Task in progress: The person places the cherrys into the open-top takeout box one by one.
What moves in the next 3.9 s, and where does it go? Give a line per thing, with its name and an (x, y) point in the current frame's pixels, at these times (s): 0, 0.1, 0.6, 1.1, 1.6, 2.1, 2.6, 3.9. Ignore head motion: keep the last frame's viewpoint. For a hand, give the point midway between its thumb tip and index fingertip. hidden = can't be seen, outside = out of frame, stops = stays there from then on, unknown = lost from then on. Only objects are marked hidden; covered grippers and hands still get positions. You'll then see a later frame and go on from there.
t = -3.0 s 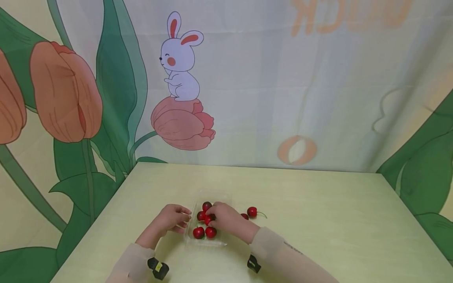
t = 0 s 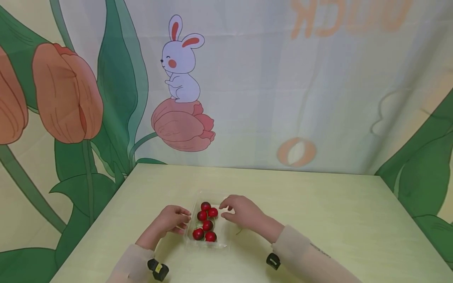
red cherry: (252, 213) (252, 213) (252, 213) (252, 213) (252, 213) (252, 214) (252, 208) (227, 200)
right hand: (223, 207) (226, 207) (243, 210) (250, 210) (250, 209) (250, 210) (249, 205) (226, 197)

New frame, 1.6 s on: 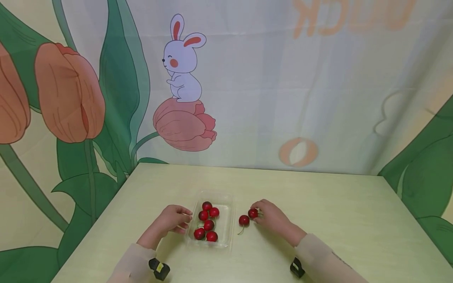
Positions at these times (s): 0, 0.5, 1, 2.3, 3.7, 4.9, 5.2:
red cherry: (253, 213) (253, 214) (253, 208) (228, 200) (214, 204) stops
right hand: (252, 209) (251, 210) (251, 205) (228, 197) (214, 200) (217, 201) (218, 202)

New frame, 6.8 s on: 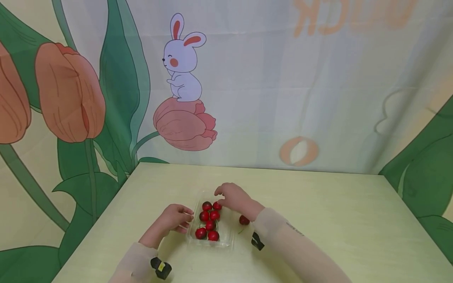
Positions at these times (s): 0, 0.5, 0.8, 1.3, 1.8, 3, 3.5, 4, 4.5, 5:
dark red cherry: (244, 220) (244, 220) (244, 220) (244, 220) (244, 220) (244, 219) (244, 220) (246, 218) (247, 212) (242, 207)
right hand: (218, 195) (219, 193) (222, 195) (230, 199) (239, 206) (244, 214) (244, 214) (244, 213) (245, 208) (241, 203)

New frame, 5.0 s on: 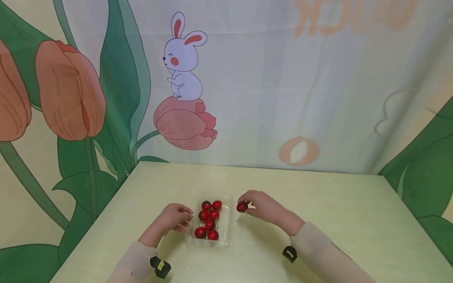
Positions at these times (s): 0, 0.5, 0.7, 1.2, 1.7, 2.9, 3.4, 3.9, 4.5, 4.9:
dark red cherry: (242, 207) (234, 206) (232, 205) (225, 206) (222, 206) (222, 210) stops
right hand: (241, 203) (234, 202) (232, 201) (224, 203) (222, 204) (223, 207) stops

